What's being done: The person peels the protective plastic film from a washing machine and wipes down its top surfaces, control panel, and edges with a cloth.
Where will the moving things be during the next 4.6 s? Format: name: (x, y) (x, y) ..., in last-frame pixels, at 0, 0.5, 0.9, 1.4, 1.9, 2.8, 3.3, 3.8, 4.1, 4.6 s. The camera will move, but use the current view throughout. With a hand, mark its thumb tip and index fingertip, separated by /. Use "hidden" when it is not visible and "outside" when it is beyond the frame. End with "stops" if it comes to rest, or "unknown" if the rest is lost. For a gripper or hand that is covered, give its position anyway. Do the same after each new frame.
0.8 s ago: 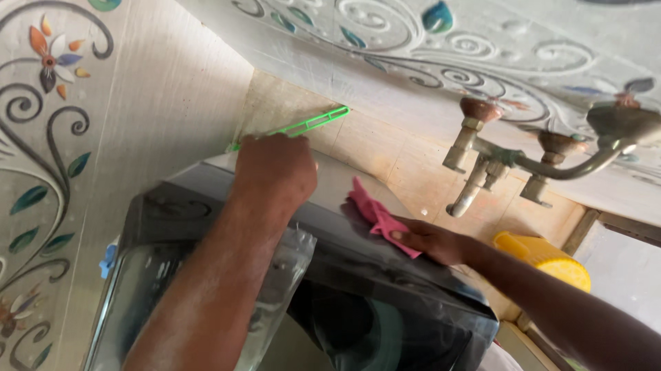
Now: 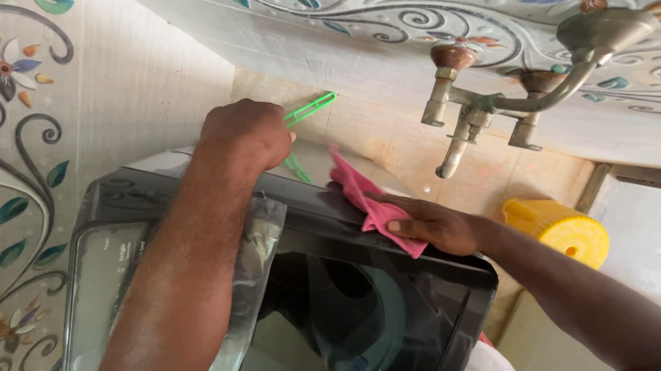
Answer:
pink cleaning cloth: (372, 207) (354, 185) (356, 192) (369, 197) (364, 194) (345, 203) (365, 213) (348, 203) (355, 192) (352, 187)
left hand: (290, 140)/(269, 139) (312, 188)/(311, 155) (306, 192)/(301, 165) (308, 184)/(302, 160) (306, 182)/(298, 157) (309, 174)/(302, 149) (312, 170)/(303, 155) (311, 173)/(303, 152) (311, 167)/(298, 156) (318, 184)/(310, 160)
right hand: (392, 227)/(368, 199) (371, 199)/(363, 186) (370, 213)/(349, 185) (391, 222)/(371, 196) (374, 209)/(367, 203) (351, 234)/(329, 195) (379, 255)/(353, 194) (364, 237)/(342, 194) (363, 207)/(356, 193) (360, 201)/(352, 184)

